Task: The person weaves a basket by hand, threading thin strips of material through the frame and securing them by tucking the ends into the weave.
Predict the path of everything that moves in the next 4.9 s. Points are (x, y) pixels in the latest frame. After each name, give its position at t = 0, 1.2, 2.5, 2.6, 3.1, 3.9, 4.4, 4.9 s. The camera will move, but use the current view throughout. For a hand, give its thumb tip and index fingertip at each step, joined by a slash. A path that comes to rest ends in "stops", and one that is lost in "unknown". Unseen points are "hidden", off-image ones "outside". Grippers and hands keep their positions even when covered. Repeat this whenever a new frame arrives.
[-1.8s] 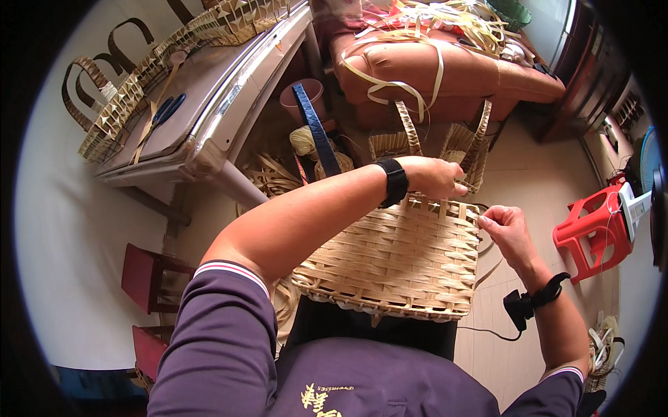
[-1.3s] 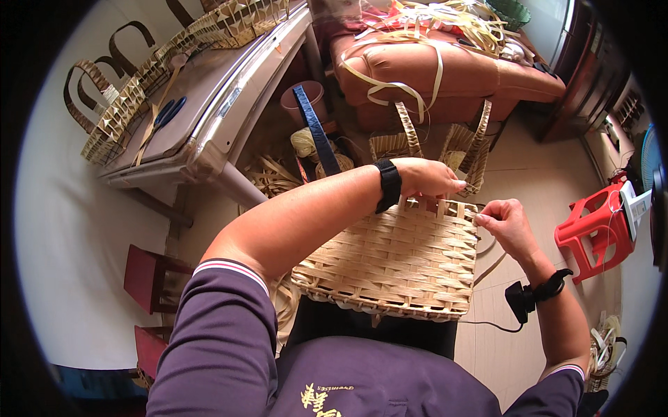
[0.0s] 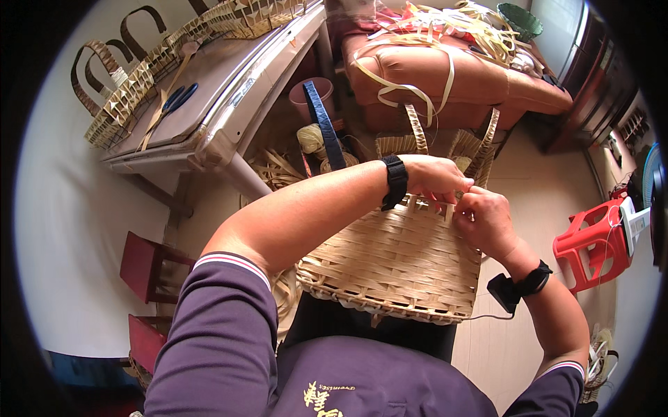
rectangular woven basket: (392, 263) (394, 262) (390, 255) (387, 254) (392, 259) (389, 261) (389, 260) (379, 252)
thin beige weaving strip: (457, 203) (482, 216) (458, 191) (458, 194) (470, 212) (446, 206) (424, 201) (411, 191)
left hand: (480, 201)/(472, 214) (479, 198)/(467, 214) (466, 194)/(459, 200) (464, 195)/(461, 201) (461, 211)/(464, 210) (462, 194)/(450, 209) (454, 200)/(446, 212) (410, 189)/(417, 185)
right hand: (467, 215)/(472, 215) (494, 220)/(496, 219) (467, 185)/(456, 194) (471, 194)/(469, 209) (486, 217)/(495, 225) (464, 217)/(466, 212) (441, 215)/(433, 215) (407, 164)/(407, 164)

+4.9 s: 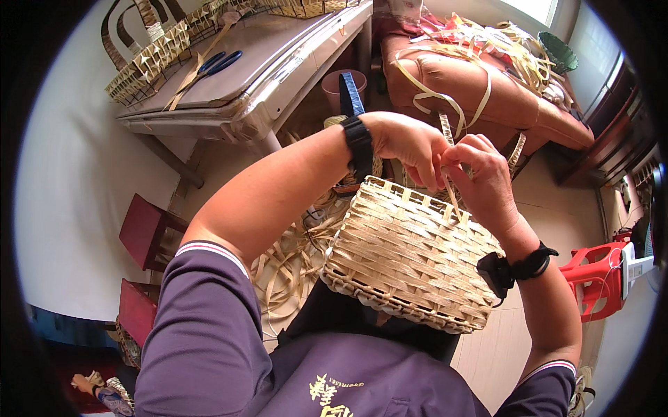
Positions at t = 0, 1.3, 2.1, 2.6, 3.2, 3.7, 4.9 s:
thin beige weaving strip: (453, 198) (430, 200) (410, 196) (411, 193) (420, 197) (414, 195) (408, 194)
left hand: (452, 196)/(457, 193) (456, 193)/(443, 208) (447, 177)/(438, 191) (409, 207)/(407, 202) (420, 203)/(428, 200) (414, 199)/(416, 203) (404, 196)/(407, 190)
right hand: (455, 171)/(455, 171) (447, 211)/(449, 199) (432, 210)/(430, 210) (411, 182)/(408, 178) (523, 225)/(517, 224) (517, 255)/(513, 248) (518, 250)/(522, 249)

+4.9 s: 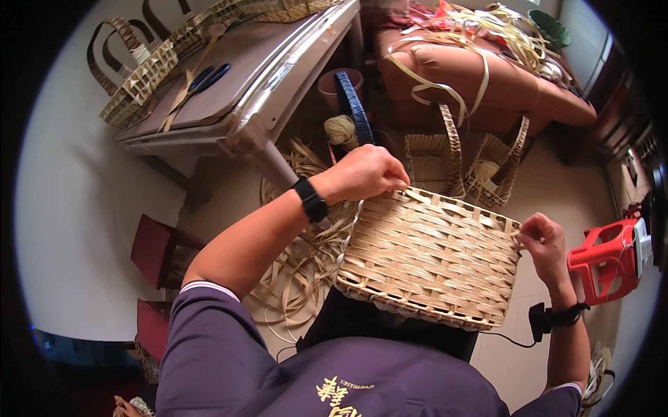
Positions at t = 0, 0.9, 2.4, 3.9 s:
left hand: (409, 196)/(412, 189) (415, 200)/(422, 193) (408, 200)/(406, 200) (395, 193)/(381, 192)

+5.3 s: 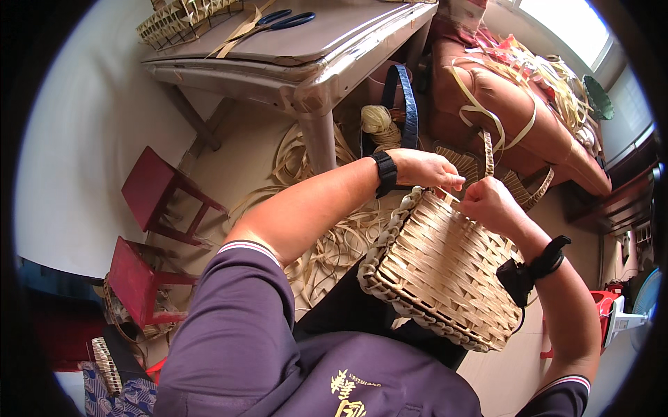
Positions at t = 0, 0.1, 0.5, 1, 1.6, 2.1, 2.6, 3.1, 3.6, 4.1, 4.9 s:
rectangular woven basket: (443, 269) (442, 269) (440, 269) (446, 268) (451, 268) (451, 266) (457, 269) (451, 267) stops
thin beige weaving strip: (449, 197) (447, 195) (443, 191) (438, 182) (421, 176) (422, 181) (415, 167) (426, 185) (389, 165) (381, 163) (421, 181)
left hand: (472, 194)/(465, 206) (472, 191)/(464, 206) (468, 176)/(463, 199) (444, 193)/(453, 190) (433, 191)/(444, 166) (413, 181)/(420, 180) (399, 160)/(396, 159) (421, 187)/(422, 185) (377, 176)/(380, 157) (367, 171)/(364, 162) (431, 184)/(429, 196)
right hand: (475, 210)/(481, 214) (470, 209)/(478, 212) (464, 204)/(466, 197) (442, 170)/(441, 170) (557, 272)/(555, 275) (513, 319)/(513, 322) (510, 321)/(511, 323) (508, 322)/(510, 324) (510, 320)/(511, 323) (510, 321)/(511, 325) (543, 269)/(536, 280)

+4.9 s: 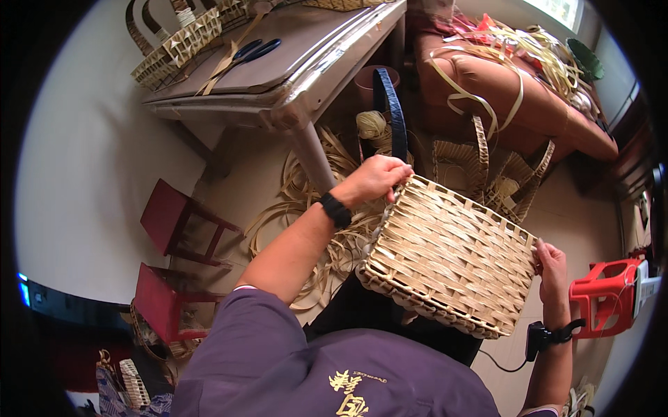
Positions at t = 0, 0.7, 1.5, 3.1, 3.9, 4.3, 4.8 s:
thin beige weaving strip: (407, 177) (411, 186) (415, 188) (398, 179) (422, 183) (427, 181) (397, 174)
left hand: (417, 179)/(417, 191) (423, 198)/(423, 206) (431, 200)/(423, 208) (402, 182)/(393, 181) (415, 195)/(424, 189) (419, 196)/(423, 191) (395, 183)/(399, 192)
right hand: (549, 244)/(544, 258) (537, 214)/(536, 205) (437, 194)/(424, 198) (426, 198)/(407, 193) (427, 191)/(402, 169) (445, 180)/(428, 157) (540, 264)/(541, 256)

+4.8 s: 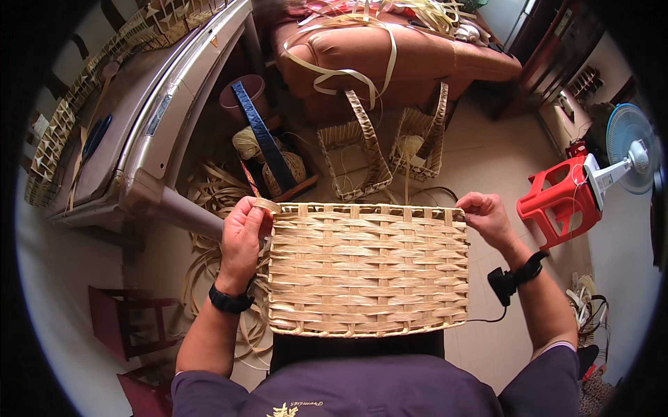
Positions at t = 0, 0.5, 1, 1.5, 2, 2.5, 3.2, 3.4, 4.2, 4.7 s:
rectangular woven basket: (368, 269) (368, 266) (340, 279) (315, 294) (337, 283) (380, 254) (373, 258) (369, 260) (370, 258) (363, 269)
thin beige weaving strip: (265, 204) (257, 202) (233, 204) (215, 199) (260, 151) (279, 223) (248, 197) (264, 222) (274, 214) (274, 212)
left hand: (266, 215)/(275, 222) (249, 204)/(259, 209) (208, 191)/(210, 188) (171, 182)/(187, 193) (225, 211)/(230, 224) (243, 221)/(260, 230) (251, 237)/(265, 250) (268, 240)/(271, 247) (268, 222)/(267, 222) (285, 211)/(282, 216)
right hand: (466, 224)/(463, 215) (467, 222)/(464, 214) (466, 178)/(455, 179) (310, 218)/(304, 209) (406, 20)/(392, 0) (342, 188)/(326, 190) (474, 210)/(465, 203) (465, 221)/(464, 214) (364, 192)/(340, 191) (311, 207)/(294, 213)

